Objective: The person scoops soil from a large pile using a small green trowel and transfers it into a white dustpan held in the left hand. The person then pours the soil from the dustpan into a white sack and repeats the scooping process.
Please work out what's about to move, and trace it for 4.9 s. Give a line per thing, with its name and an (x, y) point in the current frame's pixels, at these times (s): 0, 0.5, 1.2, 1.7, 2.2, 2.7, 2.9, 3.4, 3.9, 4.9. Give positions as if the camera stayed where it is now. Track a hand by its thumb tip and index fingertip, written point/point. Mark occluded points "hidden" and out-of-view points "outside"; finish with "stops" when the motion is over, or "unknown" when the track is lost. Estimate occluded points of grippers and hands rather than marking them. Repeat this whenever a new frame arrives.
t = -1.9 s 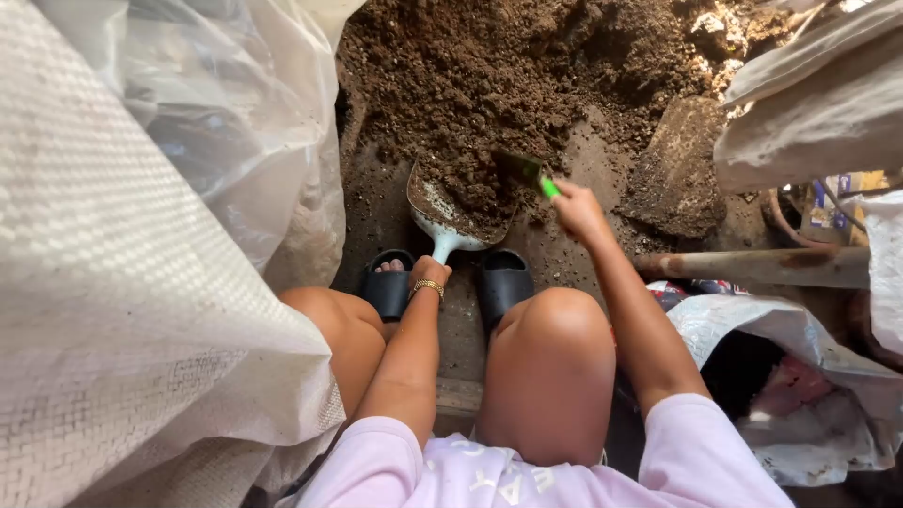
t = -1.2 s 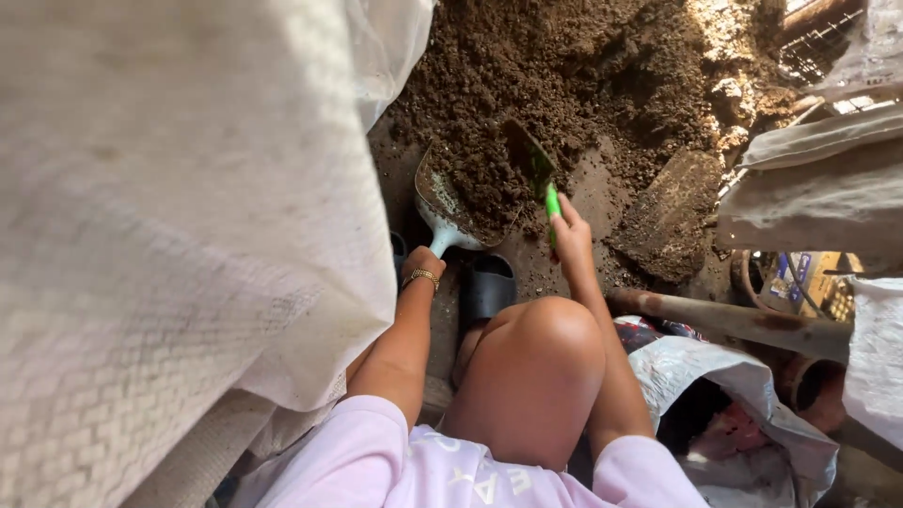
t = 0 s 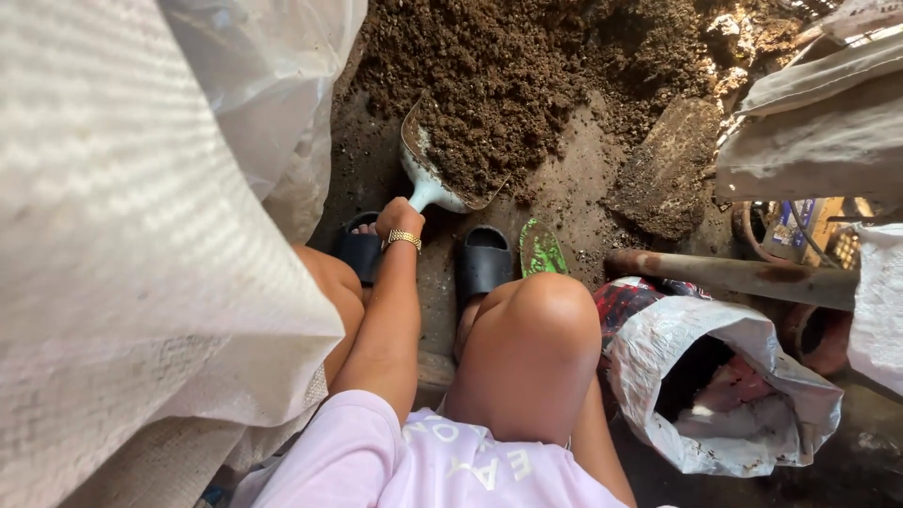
small green trowel: (543, 257) (545, 137) (533, 149) (518, 148) (515, 146) (510, 148) (484, 160) (503, 179) (510, 172) (530, 122)
left hand: (419, 219)/(407, 211) (423, 227)/(410, 220) (434, 230)/(421, 222) stops
right hand: (552, 257)/(551, 263) (545, 161)/(556, 154) (550, 190)/(553, 171) (536, 183)/(539, 164) (536, 183)/(537, 164) (529, 191)/(531, 168) (497, 200)/(498, 175) (530, 215)/(527, 196) (532, 202)/(535, 185) (540, 160)/(546, 145)

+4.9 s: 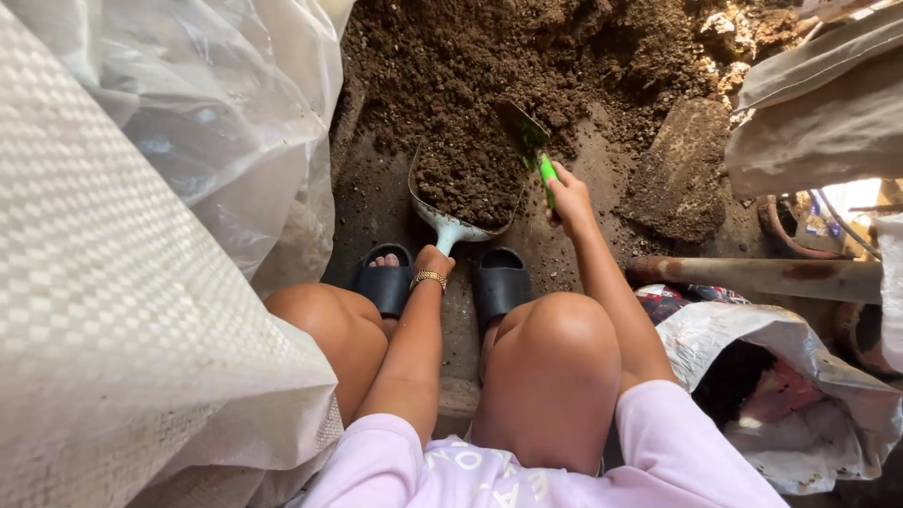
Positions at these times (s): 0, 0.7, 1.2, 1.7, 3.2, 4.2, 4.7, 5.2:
small green trowel: (535, 145) (514, 168) (497, 184) (504, 198) (532, 216) (571, 201) (541, 186) (567, 159)
right hand: (548, 181)/(553, 165) (530, 200)/(529, 184) (517, 219)/(514, 202) (544, 235)/(533, 210) (555, 263)/(549, 235) (617, 242)/(612, 220) (576, 203)/(570, 197) (598, 175)/(593, 159)

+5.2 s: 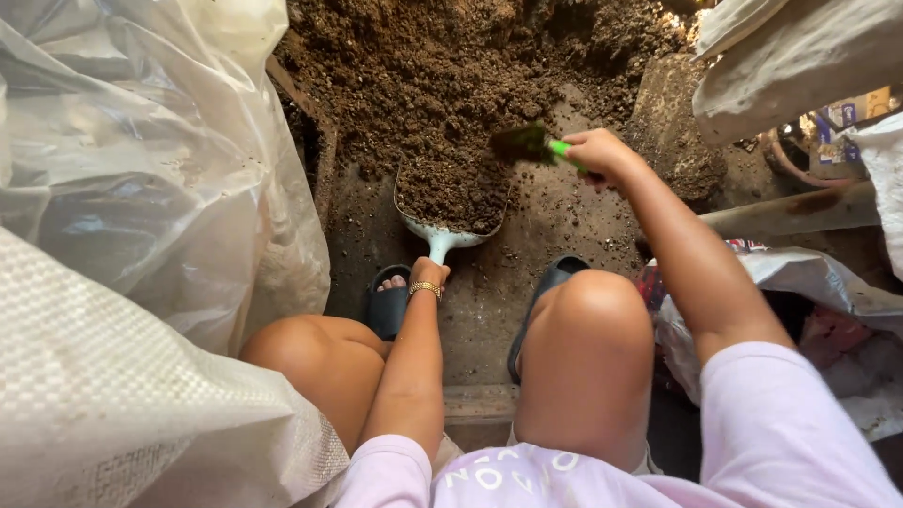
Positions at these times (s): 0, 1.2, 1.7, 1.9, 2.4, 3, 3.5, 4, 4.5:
small green trowel: (536, 145) (497, 210) (501, 195) (493, 184) (486, 221) (496, 179) (471, 164) (469, 174) (504, 191)
right hand: (568, 154)/(562, 140) (524, 244)/(519, 225) (534, 221)/(528, 203) (526, 210)/(522, 191) (523, 251)/(511, 229) (528, 195)/(519, 177) (510, 184)/(496, 171) (502, 209)/(490, 184) (530, 233)/(525, 208)

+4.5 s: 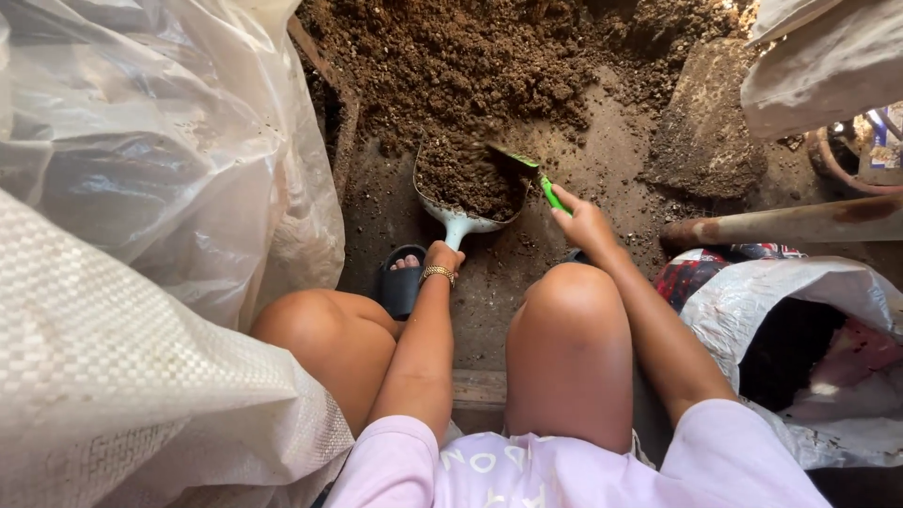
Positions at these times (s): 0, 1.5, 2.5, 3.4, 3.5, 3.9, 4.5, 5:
white plastic dustpan: (470, 186) (467, 184) (468, 188) (465, 191) (468, 187) (469, 188) (471, 186) (471, 159)
small green trowel: (531, 169) (552, 171) (505, 159) (523, 177) (537, 171) (531, 193) (599, 229) (587, 243)
left hand: (456, 259)/(447, 255) (457, 260)/(446, 255) (458, 261)/(448, 257) (457, 264)/(448, 259) (456, 265)/(448, 260) (455, 262)/(444, 256) (462, 252)/(452, 249) (463, 231)/(456, 229)
right hand: (554, 214)/(550, 188) (565, 214)/(565, 187) (537, 204)/(526, 177) (548, 219)/(540, 192) (567, 219)/(559, 191) (567, 233)/(555, 208) (621, 254)/(616, 242) (599, 283)/(606, 269)

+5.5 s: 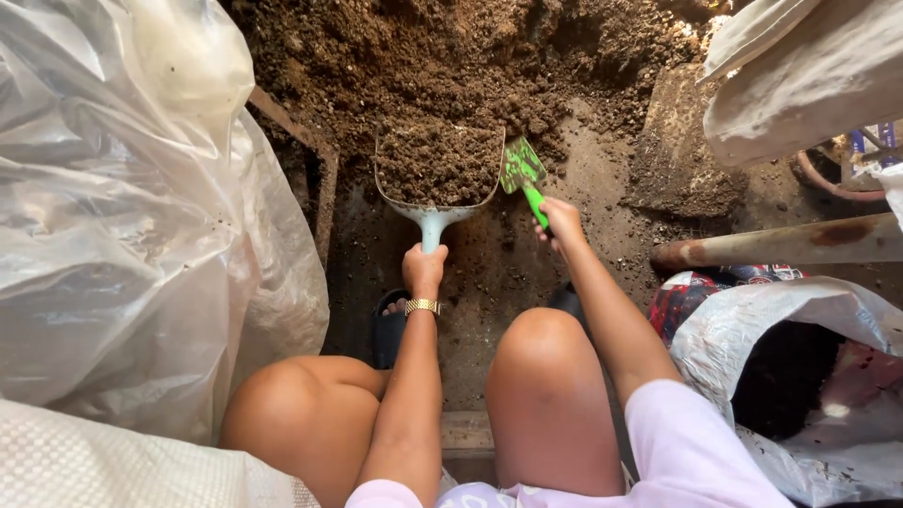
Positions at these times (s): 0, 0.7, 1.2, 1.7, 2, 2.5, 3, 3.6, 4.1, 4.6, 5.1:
white plastic dustpan: (437, 174) (441, 208) (453, 208) (489, 204) (568, 222) (830, 425) (895, 501) (869, 414) (878, 421) (855, 382) (869, 397)
small green trowel: (526, 181) (565, 255) stops
left hand: (444, 251)/(437, 251) (454, 253)/(460, 269) (460, 252)/(466, 281) (425, 220)/(433, 236) (462, 191)/(455, 224) (632, 210)/(615, 228) (781, 326)/(747, 318) (796, 345)/(747, 357) (798, 350)/(748, 362) (808, 353)/(756, 359) (795, 353)/(743, 364)
right hand: (540, 201)/(544, 195) (463, 262)/(460, 263) (467, 277)/(484, 269) (511, 282)/(522, 271) (585, 331)/(587, 328) outside outside outside outside (888, 413)/(891, 396) outside

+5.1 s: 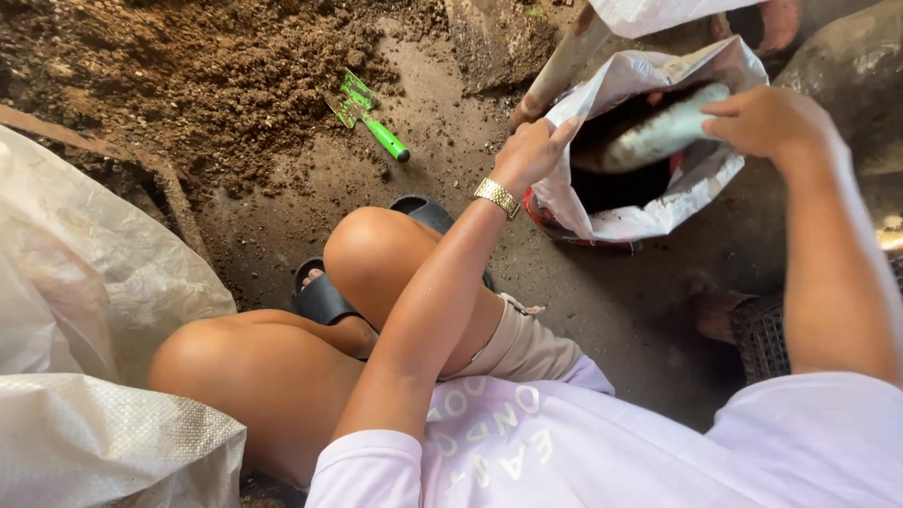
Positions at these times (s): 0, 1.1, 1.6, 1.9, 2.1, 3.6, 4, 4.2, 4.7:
white plastic dustpan: (656, 134) (671, 167) (687, 154) (641, 141) (601, 129) (282, 186) (286, 180) (292, 180) (297, 183)
small green trowel: (365, 117) (365, 117) (365, 117) (365, 117) (365, 117) (365, 117) (259, 99) (265, 80) (225, 113)
left hand: (574, 119)/(555, 154) (556, 108)/(536, 144) (543, 97)/(532, 135) (468, 25)/(480, 67) (302, 23)/(344, 15) (327, 231)/(322, 231) (323, 239)/(314, 234) (327, 240)/(323, 237) (333, 243)/(332, 242)
right hand: (707, 124)/(704, 112) (712, 183)/(714, 162) (784, 186)/(777, 155) unknown

